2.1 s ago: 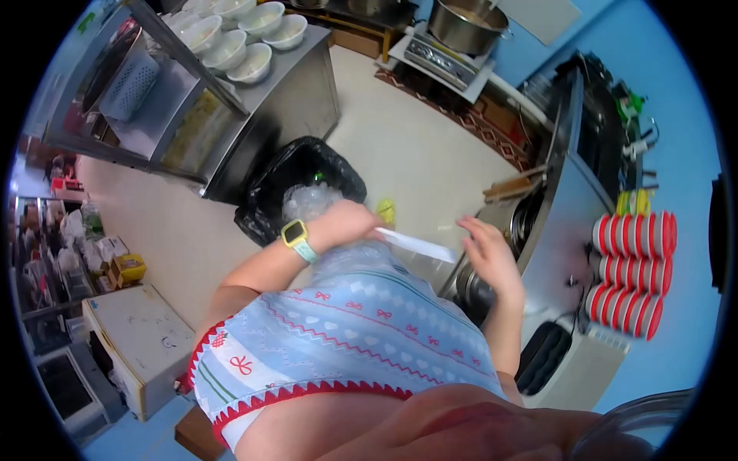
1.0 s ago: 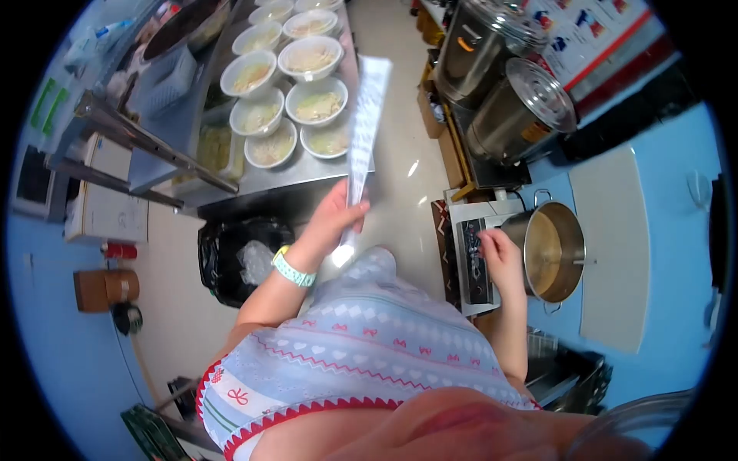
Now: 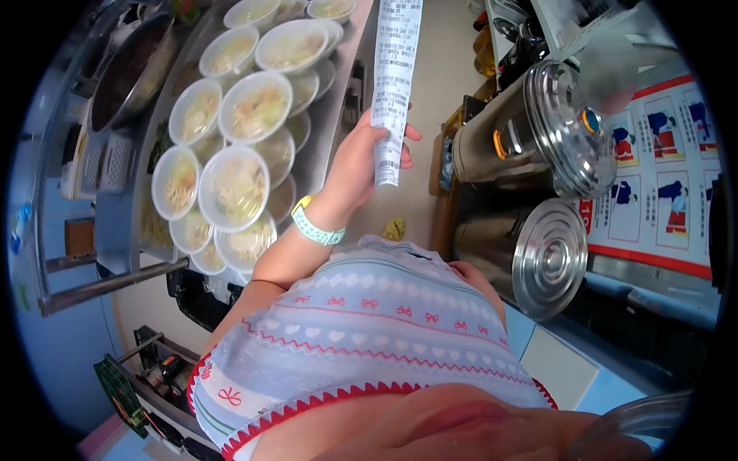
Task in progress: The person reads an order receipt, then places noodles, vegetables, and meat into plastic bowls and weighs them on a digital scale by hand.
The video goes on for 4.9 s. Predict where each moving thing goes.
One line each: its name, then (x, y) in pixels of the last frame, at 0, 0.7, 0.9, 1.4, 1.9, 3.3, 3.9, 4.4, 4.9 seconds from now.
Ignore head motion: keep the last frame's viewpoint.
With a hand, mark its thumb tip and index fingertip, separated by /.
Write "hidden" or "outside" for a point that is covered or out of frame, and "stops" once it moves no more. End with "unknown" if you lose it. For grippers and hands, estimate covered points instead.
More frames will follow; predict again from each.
long paper order receipt: (394, 75) outside outside outside outside outside outside stops
left hand: (381, 129)/(402, 109) outside outside outside outside outside outside stops
right hand: (451, 268)/(448, 266) (480, 111)/(473, 112) (480, 64)/(473, 66) (489, 4)/(484, 6) outside outside outside unknown

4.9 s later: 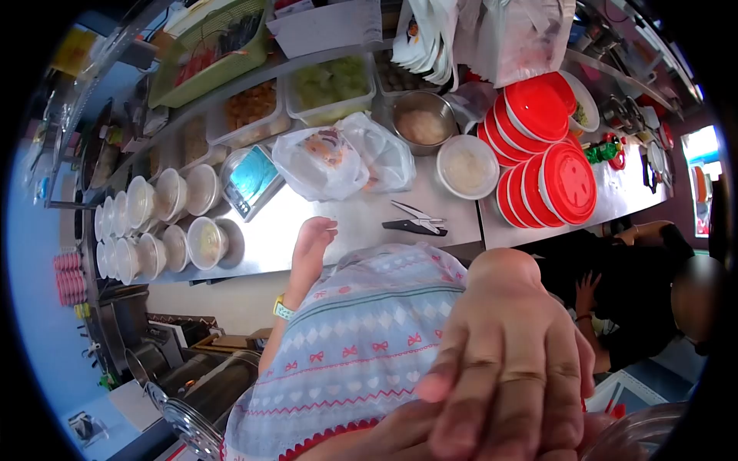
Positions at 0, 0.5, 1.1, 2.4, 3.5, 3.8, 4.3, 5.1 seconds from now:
white plastic bowl of vegetables: (141, 203) (141, 203) (141, 203) (141, 203) (138, 202) (141, 205) (292, 232) (309, 225)
clear plastic bowl lid: (138, 202) (138, 202) (138, 202) hidden (137, 200) (141, 203) (289, 230) (359, 138)
left hand: (324, 235)/(327, 222) (326, 232)/(329, 220) (314, 254)/(314, 241) (238, 256)/(228, 251) (137, 224)/(143, 222) (141, 229)/(142, 227) (261, 232)/(262, 233) (277, 234)/(276, 232)
right hand: (595, 375)/(516, 452) (446, 220)/(431, 213) (353, 17)/outside (393, 172)/(389, 171) (286, 220)/(286, 217) (292, 227)/(293, 225) (294, 217)/(299, 198) (353, 172)/(348, 166)

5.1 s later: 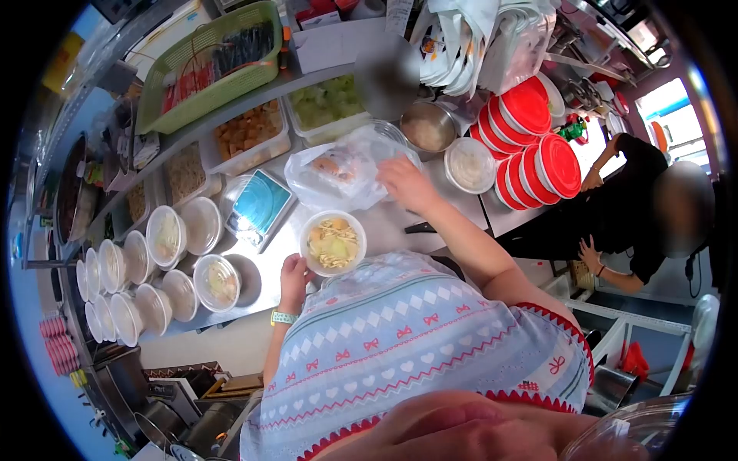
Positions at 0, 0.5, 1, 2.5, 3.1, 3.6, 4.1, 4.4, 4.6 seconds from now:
white plastic bowl of vegetables: (333, 243) (322, 227) stops
left hand: (304, 259)/(302, 256) (309, 257)/(311, 256) (309, 257)/(312, 259) (308, 258)/(309, 260) (308, 256)/(310, 258) (310, 257)/(313, 261) (311, 258)/(314, 258) (310, 253)/(313, 251) (313, 248)/(316, 247)
right hand: (386, 183)/(381, 177) (382, 208)/(380, 208) (380, 216)/(370, 210) (397, 76)/(400, 66) (331, 235)/(322, 231) (261, 144)/(256, 143) (237, 138)/(232, 133) (236, 134)/(232, 129) (240, 128)/(237, 124)

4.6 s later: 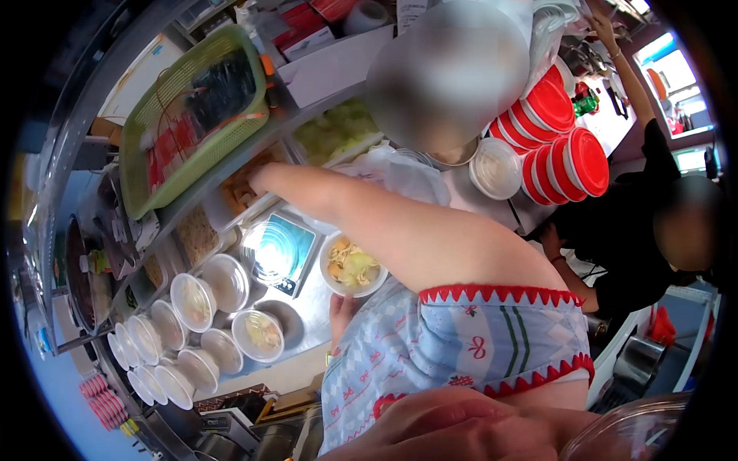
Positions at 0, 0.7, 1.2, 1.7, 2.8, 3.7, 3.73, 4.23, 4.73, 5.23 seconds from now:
handful of fried tofu puffs: (249, 184) (314, 243) (370, 256) (375, 263) (382, 266) stops
left hand: (350, 292)/(353, 290) (346, 296)/(348, 297) (347, 295)/(349, 296) (353, 298)/(356, 297) (363, 302)/(360, 298) (364, 300)/(358, 296) (363, 301)/(356, 296) (225, 321)/(210, 317) (120, 256)/(118, 247) (116, 229)/(116, 221)
right hand: (240, 177)/(234, 172) (323, 258)/(318, 255) (382, 271)/(375, 264) (386, 266)/(380, 259) (409, 240)/(404, 235) (422, 117)/(424, 87) (422, 116)/(425, 86) (426, 139)/(414, 118) (448, 211)/(441, 201) (445, 248)/(438, 237)

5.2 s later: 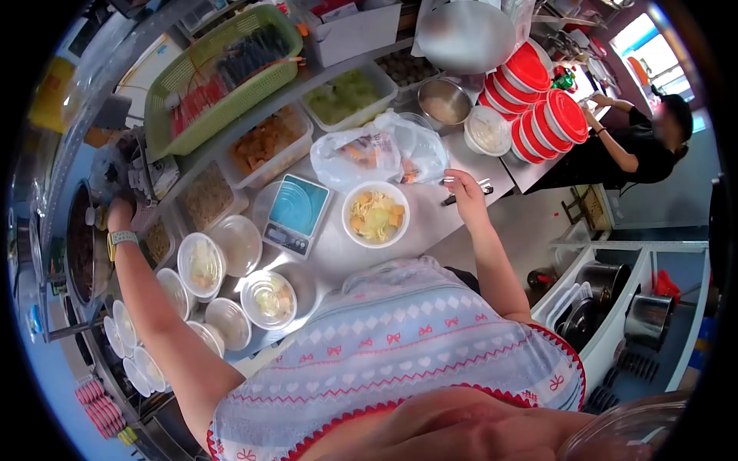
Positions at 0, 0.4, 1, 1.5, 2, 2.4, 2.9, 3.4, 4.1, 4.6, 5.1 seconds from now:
white plastic bowl of vegetables: (376, 214) (376, 214) (376, 214) (376, 214) (376, 209) (377, 209) (374, 212) (374, 211) (371, 217) (369, 213) (348, 224)
small packet of green pickles: hidden hidden (109, 222) (418, 190) (469, 148) (469, 148) (469, 148) (469, 148) (469, 148) (469, 148) hidden
handful of fried tofu puffs: (395, 216) (395, 216) (395, 216) (396, 213) (397, 211) (398, 209) (394, 211) (394, 210) (392, 220) (389, 213) (373, 216)
left hand: (126, 192)/(127, 185) (130, 198)/(130, 194) (114, 235)/(108, 243) (412, 211)/(395, 195) (413, 216)/(406, 208) (416, 214)/(411, 207) (408, 219)/(405, 212) (408, 213)/(406, 207) (374, 226)/(365, 223) (365, 240)/(362, 239) (342, 267)/(322, 255)
right hand: (454, 181)/(446, 172) (442, 188)/(433, 181) (432, 187)/(424, 183) (426, 182)/(418, 175) (489, 89)/(488, 64) (431, 67)/(426, 41) (426, 71)/(420, 47) (425, 70)/(418, 47) (428, 93)/(418, 75) (425, 185)/(414, 181) (365, 184)/(358, 184)

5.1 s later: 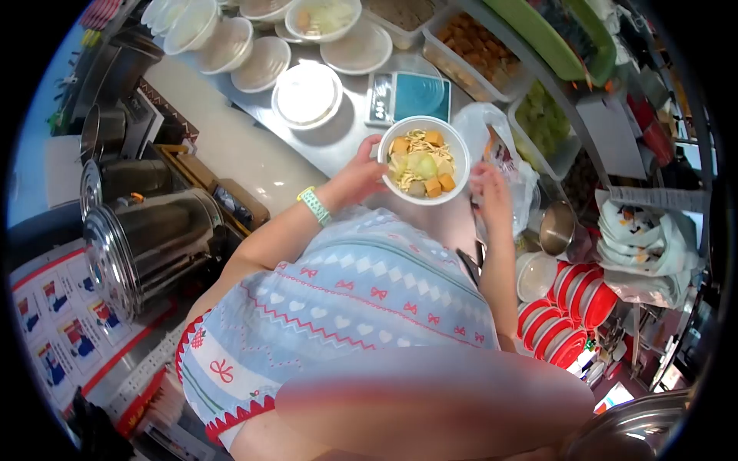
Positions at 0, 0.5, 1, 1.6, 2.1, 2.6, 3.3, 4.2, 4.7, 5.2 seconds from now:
white plastic bowl of vegetables: (423, 160) (335, 81) (345, 60) (363, 66) (378, 74) (379, 84) (373, 76) (379, 75) (378, 73) (377, 91)
handful of fried tofu puffs: (439, 184) (350, 97) (357, 74) (377, 82) (392, 96) (392, 105) (389, 96) (387, 98) (385, 106) (384, 115)
small gray meatball: (416, 188) (327, 106) (337, 82) (358, 89) (371, 100) (372, 111) (369, 103) (374, 101) (368, 108) (362, 115)
handful of pale noodles: hidden hidden (402, 7) (391, 0) (378, 63) (374, 68) (358, 69) (367, 74) (363, 76) (372, 90)
left hand: (387, 168)/(390, 142) (298, 102)/(313, 68) (314, 83)/(332, 55) (335, 78)/(348, 57) (342, 85)/(358, 55) (341, 94)/(358, 62) (339, 86)/(354, 57) (345, 84)/(361, 55) (345, 83)/(361, 52) (340, 89)/(366, 62)
right hand: (480, 171)/(474, 163) outside outside (393, 1)/outside (388, 72)/(396, 59) (395, 66)/(392, 56) (381, 56)/(381, 46) (378, 43)/(387, 41) (369, 39)/(378, 41) (382, 41)/(389, 34)

